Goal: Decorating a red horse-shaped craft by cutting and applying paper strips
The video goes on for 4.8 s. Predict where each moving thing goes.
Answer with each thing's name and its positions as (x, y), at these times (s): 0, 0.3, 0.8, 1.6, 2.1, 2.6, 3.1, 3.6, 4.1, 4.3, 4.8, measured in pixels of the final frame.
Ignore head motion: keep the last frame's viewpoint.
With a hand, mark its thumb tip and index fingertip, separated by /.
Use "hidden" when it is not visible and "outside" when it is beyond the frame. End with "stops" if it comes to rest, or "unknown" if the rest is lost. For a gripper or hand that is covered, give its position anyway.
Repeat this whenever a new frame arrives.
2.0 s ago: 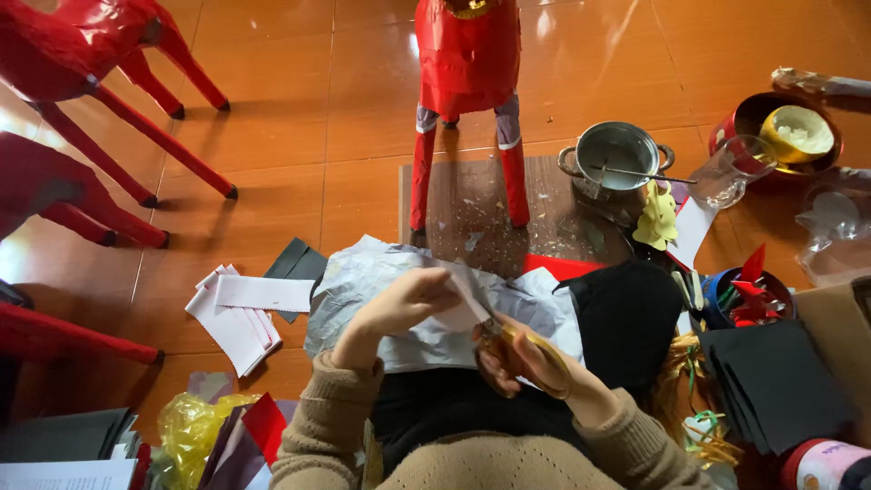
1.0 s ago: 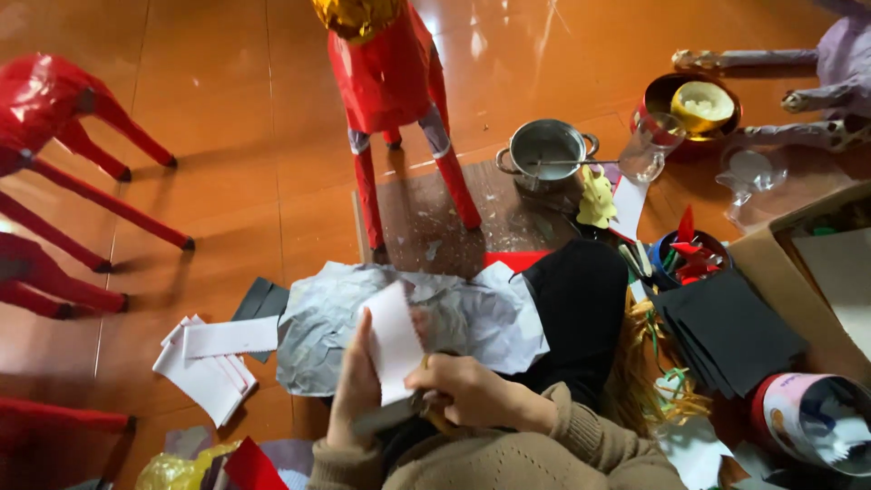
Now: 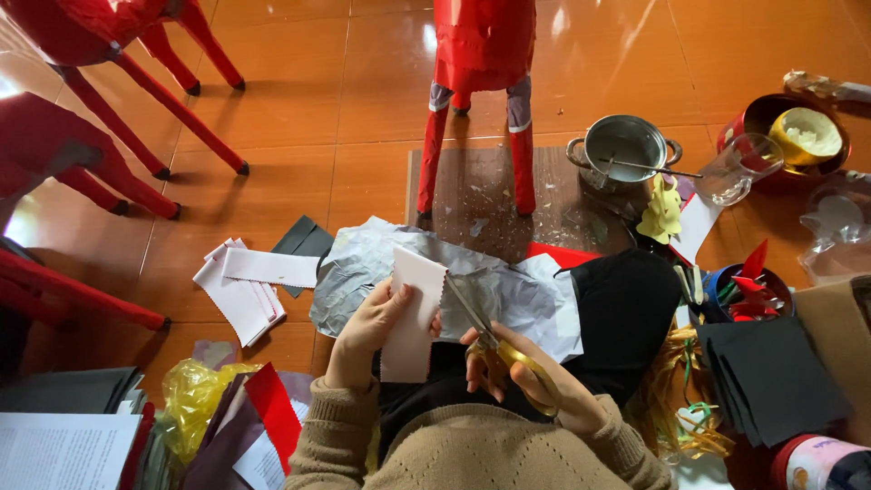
gold-handled scissors: (495, 346) (497, 344) (482, 340) (673, 321) hidden hidden hidden hidden hidden hidden hidden
stack of white-backed red paper strips: (412, 313) (405, 310) (410, 331) (413, 294) (400, 291) (394, 294) (409, 300) (416, 250) (488, 217) (487, 222) (540, 196)
left hand: (412, 287)/(431, 301) (409, 296)/(423, 304) (428, 320)/(421, 337) (427, 265)/(422, 282) (402, 261)/(413, 281) (395, 262)/(409, 286) (417, 266)/(416, 278) (417, 216)/(432, 222) (493, 200)/(495, 211) (492, 207)/(494, 220) (499, 220)/(503, 219)
right hand: (521, 369)/(461, 345) (517, 353)/(460, 348) (505, 337)/(450, 353) (674, 323)/(676, 322) (669, 295)/(662, 292) (716, 287)/(701, 280) (472, 253)/(485, 262) (477, 263)/(469, 241) (493, 298)/(483, 297) (499, 223)/(506, 221) (571, 181)/(574, 187)

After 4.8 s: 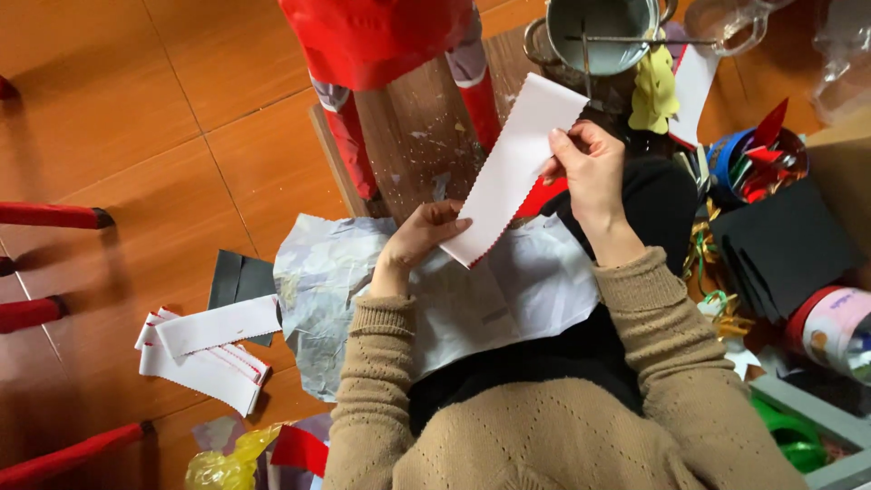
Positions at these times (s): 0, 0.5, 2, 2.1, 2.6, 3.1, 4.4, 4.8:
stack of white-backed red paper strips: (516, 167) (503, 207) (426, 169) (418, 155) (418, 149) (422, 155) (418, 164) (415, 156)
thin glue applicator stick: (587, 57) (587, 57) (587, 57) (587, 57) (597, 43) (572, 77) (410, 140) (462, 237)
left hand: (473, 222)/(476, 212) (435, 200)/(452, 198) (407, 209)/(409, 216) (395, 193)/(399, 204) (424, 196)/(415, 201) (434, 208)/(427, 199) (438, 208)/(436, 199) (439, 227)/(429, 209)
right hand: (552, 132)/(558, 138) (541, 184)/(541, 184) (587, 79)/(608, 64) (593, 78)/(599, 50) (583, 73)/(593, 70) (578, 128)/(584, 106) (403, 147)/(441, 156) (503, 266)/(482, 247)

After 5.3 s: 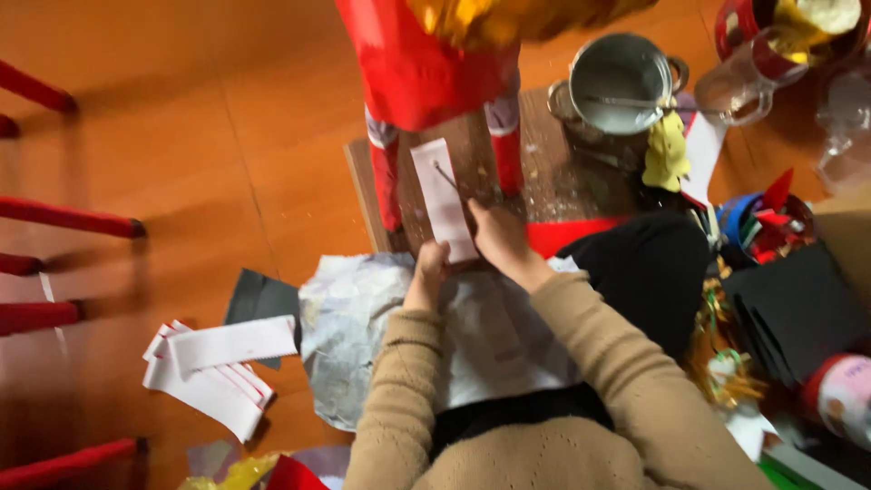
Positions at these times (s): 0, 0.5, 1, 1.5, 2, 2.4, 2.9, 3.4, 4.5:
stack of white-backed red paper strips: (444, 200) (450, 202) (446, 225) (443, 255) (436, 260) (439, 271) (542, 360) stops
single white-backed red paper strip: hidden hidden hidden hidden hidden (454, 248) (447, 232) (456, 200) outside
red paper horse with woven head and gold muzzle: (433, 65) (433, 65) (433, 65) (433, 65) (433, 65) (433, 65) (433, 65) (433, 65) (445, 30)
thin glue applicator stick: (453, 184) (445, 180) (619, 143) (608, 128) stops
left hand: (450, 245)/(453, 250) (451, 237)/(452, 237) (459, 242)/(463, 239) (460, 262)/(465, 256) (445, 244)/(458, 253) (435, 259)/(444, 252) (450, 242)/(455, 234) (424, 195)/(436, 187) outside
right hand: (480, 220)/(471, 203) (473, 220)/(460, 203) (638, 221)/(636, 195) (490, 264)/(480, 257) (481, 262)/(478, 258) (474, 247)/(475, 246) (480, 268)/(478, 271) (516, 218)/(458, 214) outside

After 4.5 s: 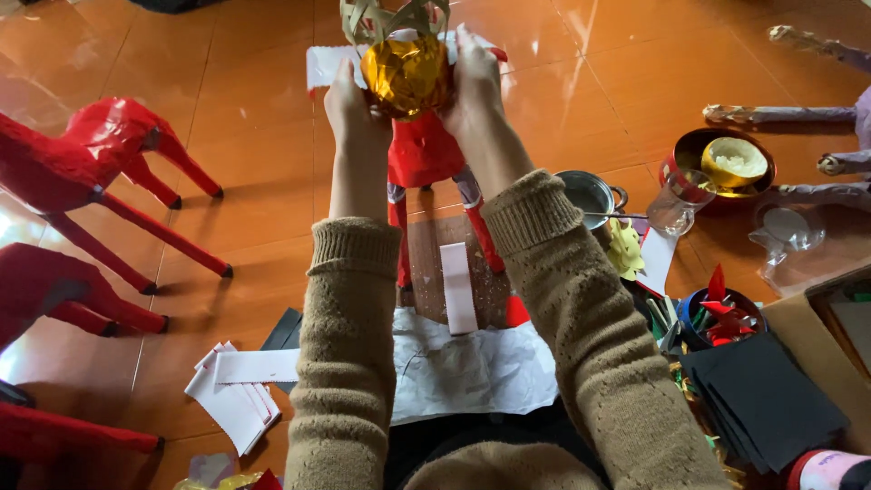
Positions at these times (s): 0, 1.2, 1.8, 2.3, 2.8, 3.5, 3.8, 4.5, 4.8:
single white-backed red paper strip: (406, 61) (384, 28) (407, 175) (421, 207) (421, 224) (415, 228) (407, 233) (402, 232) (411, 228)
red paper horse with woven head and gold muzzle: (425, 136) (420, 131) (405, 96) (420, 140) (419, 137) (414, 152) stops
left hand: (355, 66)/(345, 91) (335, 3)/(382, 20) (366, 194)/(385, 196) (378, 220)/(385, 231) (370, 229)/(378, 220) (351, 218)/(367, 206) (348, 230)/(354, 224) (334, 234)/(346, 222) (365, 239)/(361, 207)
right hand: (465, 27)/(437, 41) outside/(379, 25) (419, 206)/(406, 182) (490, 190)/(445, 184) (479, 226)/(458, 216) (430, 247)/(431, 263) (435, 254)/(433, 250) (429, 260)/(430, 229) (428, 250)/(422, 233)

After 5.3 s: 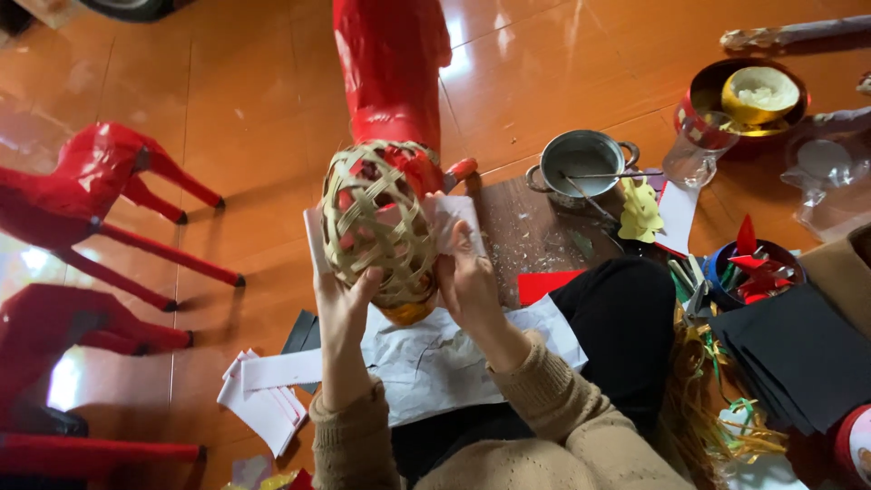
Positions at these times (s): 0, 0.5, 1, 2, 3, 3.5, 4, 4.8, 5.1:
single white-backed red paper strip: (392, 231) (385, 232) (373, 240) (380, 218) hidden hidden hidden hidden hidden
red paper horse with woven head and gold muzzle: (395, 139) (400, 129) (332, 148) (296, 162) (281, 8) (392, 106) (393, 118) (401, 144) (401, 144)
thin glue applicator stick: (587, 197) (587, 197) (587, 197) (587, 197) (587, 197) (587, 197) (587, 197) (565, 200) (559, 192)
left hand: (383, 263)/(320, 205) (377, 274)/(308, 218) (381, 280)/(314, 222) (356, 247)/(299, 196) (291, 150)/(250, 131) (409, 219)/(393, 205) (409, 223)/(395, 213) (473, 299)/(456, 290) (456, 289)/(455, 290)
right hand: (436, 239)/(441, 233) (406, 250)/(408, 190) (437, 235)/(422, 187) (428, 199)/(421, 186) (343, 31)/outside unknown

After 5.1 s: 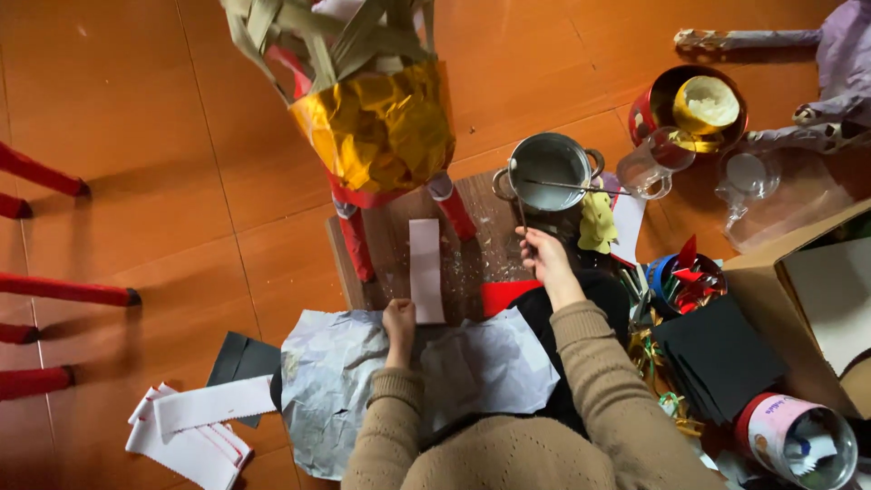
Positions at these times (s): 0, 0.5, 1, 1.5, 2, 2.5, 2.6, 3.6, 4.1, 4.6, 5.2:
thin glue applicator stick: (519, 197) (449, 286) (423, 267) (445, 348) (454, 317) (427, 261) (431, 257) (402, 249) (558, 215) (553, 205) (553, 205)
left hand: (410, 300)/(408, 300) (422, 299)/(414, 299) (417, 308)/(424, 309) (420, 307)/(427, 304) (420, 306)/(425, 302) (420, 310)/(427, 307) (420, 308)/(426, 305) (417, 309)/(420, 305) (411, 304)/(406, 304) (431, 303)/(415, 300) (419, 293)/(418, 289)
right hand: (526, 232)/(520, 228) (492, 303)/(481, 295) (449, 294)/(440, 283) (482, 373)/(470, 365) (489, 349)/(476, 336) (446, 288)/(435, 271) (451, 283)/(441, 270) (421, 265)/(426, 274) (565, 257)/(567, 242) (526, 239)/(531, 223) (468, 277)/(474, 288)

